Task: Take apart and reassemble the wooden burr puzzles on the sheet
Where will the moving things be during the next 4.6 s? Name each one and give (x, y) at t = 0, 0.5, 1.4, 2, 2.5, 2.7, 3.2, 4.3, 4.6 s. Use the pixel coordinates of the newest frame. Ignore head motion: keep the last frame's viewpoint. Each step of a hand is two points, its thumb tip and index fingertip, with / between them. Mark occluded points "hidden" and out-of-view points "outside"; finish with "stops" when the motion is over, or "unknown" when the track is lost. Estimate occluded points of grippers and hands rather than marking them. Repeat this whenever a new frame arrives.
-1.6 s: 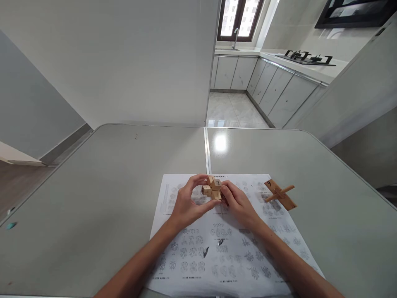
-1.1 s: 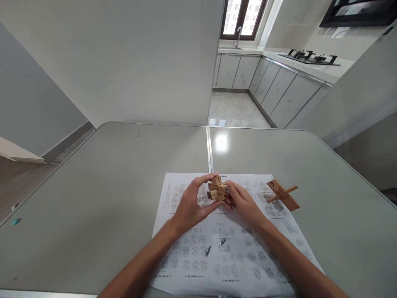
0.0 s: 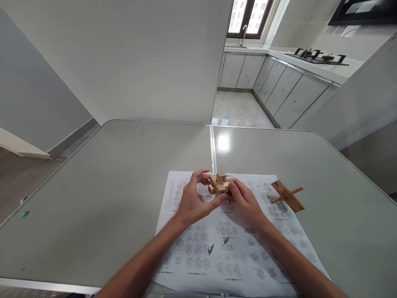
light notched wooden block: (215, 185) (202, 173) hidden hidden (189, 176) (195, 177) (199, 182) (199, 186) (191, 181)
light notched wooden block: (221, 181) (225, 184) (222, 189) (198, 173) (195, 175) (200, 176) (206, 181) (205, 185) (195, 179)
light notched wooden block: (221, 188) (225, 182) (220, 188) (225, 175) (224, 176) (223, 177) (219, 181) (210, 184) (199, 177)
left hand: (224, 196)/(210, 172) (209, 179)/(196, 166) (224, 203)/(220, 173) (204, 179)/(196, 165) (200, 179)/(190, 167) (203, 184)/(194, 169) (207, 189)/(203, 173) (212, 194)/(208, 172) (203, 183)/(195, 168)
right hand: (230, 182)/(223, 190) (236, 177)/(230, 189) (230, 180)/(226, 192) (234, 177)/(228, 177) (228, 180)/(227, 178) (226, 181)/(227, 181) (222, 185)/(223, 184) (219, 194)/(214, 186) (221, 192)/(217, 186)

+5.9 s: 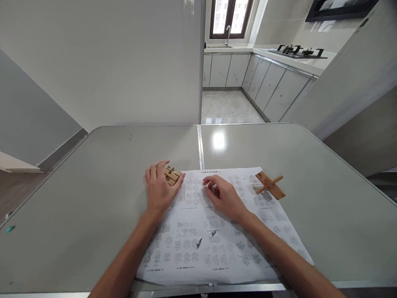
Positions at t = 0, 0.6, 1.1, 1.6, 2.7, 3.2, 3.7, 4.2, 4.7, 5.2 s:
brown wooden plank with side notch: (270, 185) (270, 185) (270, 185) (269, 180) (259, 173) (247, 177) (215, 198) (214, 196) (214, 198) (211, 201)
brown wooden plank with side notch: (270, 185) (270, 185) (270, 185) (267, 180) (258, 174) (248, 177) (215, 191) (213, 190) (215, 192) (211, 196)
brown wooden plank with oval slot: (270, 185) (270, 185) (270, 185) (268, 181) (259, 175) (247, 178) (212, 202) (213, 200) (213, 202) (211, 207)
left hand: (181, 174)/(170, 163) (191, 193)/(182, 206) (190, 193)/(181, 205) (188, 192)/(180, 205) (189, 189)/(180, 203) (188, 193)/(183, 207) (202, 191)/(203, 192) (205, 191)/(204, 199) (202, 195)/(206, 188) (213, 227)/(211, 188)
right hand: (208, 189)/(204, 186) (207, 188)/(204, 185) (209, 184)/(206, 185) (271, 180)/(258, 184) (264, 178)/(260, 184) (241, 185)/(235, 192) (203, 210)/(203, 214) (209, 210)/(206, 214) (210, 213)/(206, 216) (209, 216)/(205, 215)

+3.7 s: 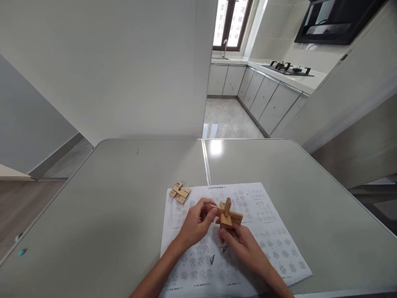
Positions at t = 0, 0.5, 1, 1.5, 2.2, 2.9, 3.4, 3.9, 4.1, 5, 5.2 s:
brown wooden plank with side notch: (229, 215) (228, 212) (229, 214) (226, 218) (227, 217) (228, 213) (229, 211) (227, 217) (226, 216) (220, 203) (219, 205)
brown wooden plank with side notch: (228, 208) (225, 207) (227, 209) (224, 212) (225, 212) (226, 209) (225, 207) (225, 208) (226, 207) (245, 203) (241, 204)
brown wooden plank with oval slot: (226, 219) (226, 216) (226, 218) (225, 223) (225, 224) (225, 221) (225, 218) (228, 215) (229, 214) (244, 211) (240, 213)
left hand: (217, 209)/(216, 208) (220, 209)/(217, 215) (220, 214)/(219, 205) (231, 245)/(224, 205) (230, 243)/(224, 207) (230, 234)/(226, 206) (229, 232)/(221, 212) (226, 228)/(219, 219) (223, 225)/(219, 220) (214, 204)/(214, 205) (213, 206)/(213, 207)
right hand: (220, 228)/(217, 230) (223, 226)/(219, 229) (224, 228)/(219, 231) (223, 231)/(218, 230) (224, 231)/(219, 231) (224, 229)/(219, 226) (224, 227)/(221, 229) (224, 226)/(219, 225) (225, 226)/(220, 220) (247, 212)/(239, 216) (242, 214)/(236, 218)

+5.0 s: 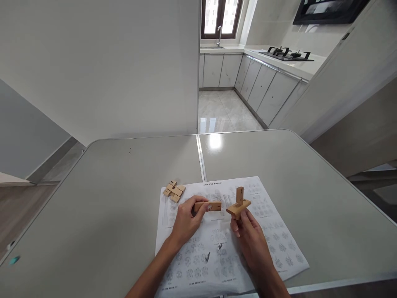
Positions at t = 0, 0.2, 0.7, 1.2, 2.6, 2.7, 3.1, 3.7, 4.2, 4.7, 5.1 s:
brown wooden plank with side notch: (208, 206) (208, 208) (212, 208) (212, 208) (212, 208) (212, 208) (212, 208) (212, 208) (212, 208) (215, 213) (216, 215)
brown wooden plank with side notch: (239, 199) (235, 201) (214, 211) (208, 216) (217, 227) (217, 227) (218, 225) (205, 198) (208, 203) (211, 202) (212, 202)
brown wooden plank with oval slot: (239, 208) (235, 210) (220, 218) (212, 221) (223, 237) (223, 237) (223, 232) (224, 225) (217, 225) stops
left hand: (208, 203)/(208, 204) (207, 204)/(207, 205) (202, 200)/(206, 199) (209, 207)/(209, 213) (214, 213)/(214, 219) (215, 214)/(214, 219) (213, 210)/(211, 216) (202, 199)/(203, 195) (205, 202)/(207, 201) (206, 204)/(210, 201) (222, 232)/(217, 204)
right hand: (242, 209)/(234, 214) (237, 212)/(231, 216) (225, 220)/(220, 227) (220, 225)/(214, 223) (228, 236)/(221, 225) (227, 236)/(222, 226) unknown

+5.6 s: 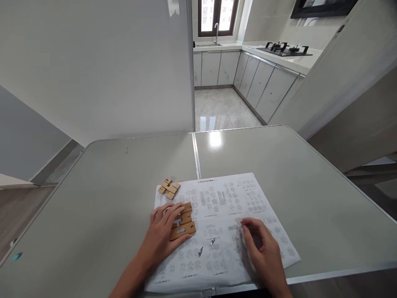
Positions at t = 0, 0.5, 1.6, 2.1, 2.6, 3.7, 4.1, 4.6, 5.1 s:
brown wooden plank with side notch: (181, 219) (163, 213) stops
brown wooden plank with side notch: (184, 209) (168, 204) stops
brown wooden plank with oval slot: (182, 231) (161, 223) stops
left hand: (188, 233)/(186, 208) (165, 226)/(162, 199) (156, 176)/(157, 177) (156, 177)/(157, 178) stops
right hand: (245, 227)/(242, 223) (245, 229)/(243, 226) (245, 230)/(242, 229) stops

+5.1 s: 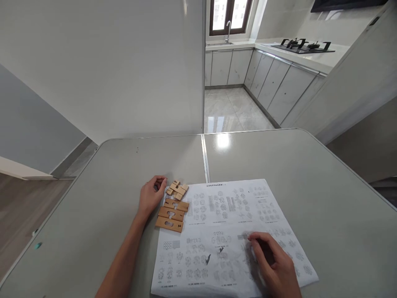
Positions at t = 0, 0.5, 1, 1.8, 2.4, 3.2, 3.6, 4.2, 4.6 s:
light notched wooden block: (174, 194) (176, 194) (178, 193) (200, 210) (222, 227) (219, 224) (216, 218) (212, 217) (209, 217)
light notched wooden block: (177, 190) (179, 190) (181, 189) (231, 232) (228, 225) (226, 222) (225, 223) (217, 223) (215, 222)
light notched wooden block: (182, 186) (183, 186) (183, 185) (237, 230) (235, 224) (239, 226) (223, 223) (217, 224) (216, 225)
left hand: (166, 180)/(166, 181) (183, 192)/(178, 181) (184, 189)/(183, 183) (233, 235)/(239, 215) (225, 242)/(223, 216) (222, 234)/(219, 208) (223, 234)/(219, 210) (219, 227)/(213, 208) (218, 227)/(209, 207)
right hand: (254, 240)/(251, 239) (254, 242)/(250, 240) (253, 241)/(250, 239) (253, 241)/(250, 239) (247, 240)/(243, 229) (237, 240)/(238, 235) (221, 234)/(229, 212) (211, 233)/(223, 212) (207, 234)/(222, 212)

